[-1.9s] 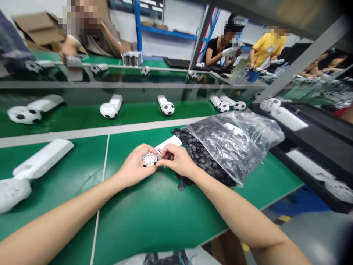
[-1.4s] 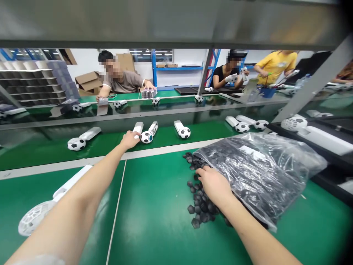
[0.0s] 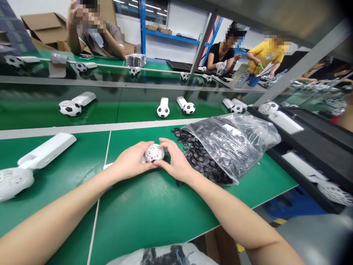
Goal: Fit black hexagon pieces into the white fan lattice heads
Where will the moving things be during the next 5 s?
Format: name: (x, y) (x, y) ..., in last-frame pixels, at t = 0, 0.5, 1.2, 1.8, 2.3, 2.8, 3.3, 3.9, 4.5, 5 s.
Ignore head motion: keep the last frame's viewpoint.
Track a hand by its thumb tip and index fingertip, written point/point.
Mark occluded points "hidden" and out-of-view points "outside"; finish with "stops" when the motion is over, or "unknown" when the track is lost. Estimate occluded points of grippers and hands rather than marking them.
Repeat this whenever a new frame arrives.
white soccer-ball handheld fan: (151, 155) (155, 154) (149, 153) (147, 149) (154, 152) (152, 150) (153, 150) (157, 150) (154, 155) (152, 157)
left hand: (159, 164)/(156, 145) (153, 164)/(153, 147) (161, 166)/(156, 146) (153, 166)/(156, 144) (152, 171)/(163, 155) (161, 169)/(163, 156) (159, 168)/(161, 156) (148, 164)/(155, 150) (146, 169)/(158, 152) (155, 165)/(157, 155)
right hand: (155, 162)/(157, 150) (183, 148)/(181, 148) (159, 162)/(160, 161) (183, 145)/(182, 146) (180, 146)/(176, 146) (159, 163)/(158, 164) (159, 159)/(162, 154) (179, 153)/(175, 154) (158, 163)/(154, 166) (154, 162)/(160, 158)

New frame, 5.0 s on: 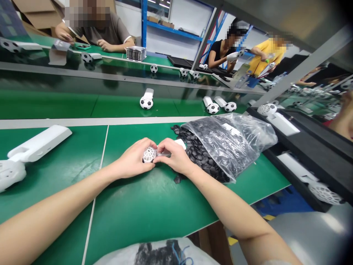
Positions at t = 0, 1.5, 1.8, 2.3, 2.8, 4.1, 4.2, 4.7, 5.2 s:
white soccer-ball handheld fan: (152, 154) (196, 100) stops
white soccer-ball handheld fan: (29, 154) (95, 182) (144, 152) (154, 148) (154, 148) (145, 147) stops
left hand: (154, 162)/(156, 151) (85, 189)/(107, 173) (146, 159)/(143, 141) (158, 159)/(156, 138) (160, 158)/(157, 142) (139, 150)/(158, 138) (143, 155)/(158, 137) (150, 158)/(157, 138) (159, 158)/(156, 138)
right hand: (153, 159)/(159, 155) (179, 157)/(179, 156) (174, 149)/(170, 150) (161, 157)/(159, 158) (156, 158)/(163, 146) (166, 149)/(162, 148) (165, 151)/(159, 149) (167, 148)/(163, 146) (158, 154)/(159, 154)

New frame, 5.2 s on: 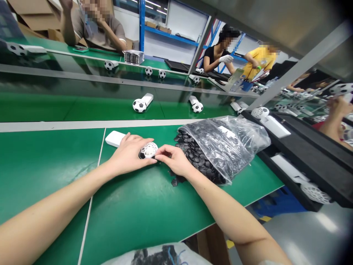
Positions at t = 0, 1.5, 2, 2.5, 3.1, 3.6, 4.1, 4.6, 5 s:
white soccer-ball handheld fan: (142, 149) (147, 147) (148, 148) (148, 147) (149, 144) (149, 145) (149, 145) (154, 149) (153, 149)
small black hexagon piece: hidden hidden hidden hidden hidden hidden (165, 151) (150, 171) (150, 180)
left hand: (156, 161)/(153, 141) (146, 165)/(158, 149) (152, 166)/(158, 148) (155, 165)/(158, 151) (155, 160)/(156, 148) (154, 161)/(157, 148) (149, 162)/(151, 144) (150, 166)/(153, 148) (146, 160)/(152, 145)
right hand: (156, 156)/(156, 157) (164, 154)/(159, 152) (160, 158)/(158, 159) (152, 163)/(157, 155) (151, 158)/(157, 156) (171, 156)/(170, 153) (167, 151)/(164, 152) (155, 160)/(148, 164) (154, 184)/(151, 178)

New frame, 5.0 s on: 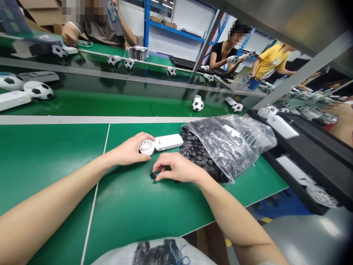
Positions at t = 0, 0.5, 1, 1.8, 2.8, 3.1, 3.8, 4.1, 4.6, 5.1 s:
white soccer-ball handheld fan: (157, 145) (156, 146) (153, 146) (148, 147) (124, 74) (151, 100) stops
white soccer-ball handheld fan: (23, 79) (23, 79) (23, 79) (23, 79) (23, 79) (86, 78) (132, 128) (143, 149) (147, 147) (149, 149)
small black hexagon piece: (153, 175) (154, 161) (149, 155) hidden hidden hidden hidden hidden hidden hidden
left hand: (149, 156)/(155, 142) (148, 157)/(155, 144) (152, 160)/(156, 147) (152, 161)/(154, 147) (129, 92)/(125, 91) (94, 85)/(78, 79) (132, 140)/(141, 120) (153, 156)/(156, 133) (158, 159)/(158, 137) (158, 160)/(158, 139)
right hand: (156, 179)/(154, 174) (157, 162)/(153, 162) (152, 155)/(149, 157) (152, 152)/(155, 154) (181, 156)/(181, 151) (184, 153)/(180, 149) (180, 154)/(174, 154) (173, 146)/(167, 144) (159, 154)/(158, 155) (157, 156)/(159, 152)

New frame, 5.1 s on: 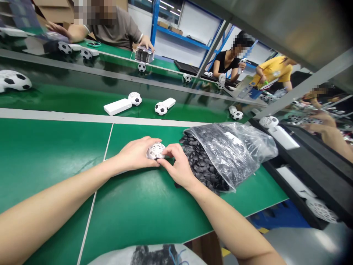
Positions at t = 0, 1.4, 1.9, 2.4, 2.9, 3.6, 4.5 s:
white soccer-ball handheld fan: (153, 152) (156, 150) (153, 150) (153, 149) (154, 150) (157, 145) (159, 145)
left hand: (160, 163)/(161, 142) (146, 150)/(163, 142) (156, 164)/(161, 142) (163, 163)/(160, 143) (160, 165)/(162, 145) (153, 163)/(164, 147) (162, 163)/(165, 153)
right hand: (160, 160)/(162, 155) (173, 154)/(175, 155) (172, 153)/(168, 153) (163, 159)/(165, 160) (168, 157)/(173, 158) (172, 160)/(167, 161) (161, 160)/(165, 160)

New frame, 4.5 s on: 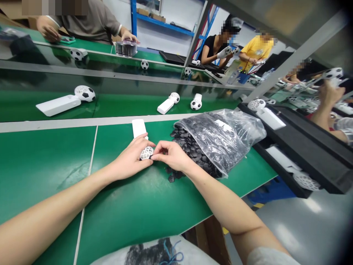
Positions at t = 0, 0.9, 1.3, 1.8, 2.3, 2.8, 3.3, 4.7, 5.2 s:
white soccer-ball handheld fan: (143, 144) (147, 145) (147, 148) (150, 149) (150, 148) (150, 148) (149, 148) (149, 148) (122, 118)
left hand: (152, 161)/(155, 150) (150, 164)/(155, 153) (141, 164)/(149, 148) (146, 167)/(151, 150) (149, 161)/(150, 149) (148, 160)/(149, 149) (148, 159)/(147, 150) (146, 158)/(149, 149) (118, 128)/(117, 118)
right hand: (151, 158)/(155, 157) (173, 144)/(173, 140) (162, 149)/(159, 146) (150, 160)/(148, 160) (148, 159)/(150, 157) (148, 157)/(148, 158) (145, 158)/(149, 156) (146, 156)/(151, 156) (174, 144)/(176, 139)

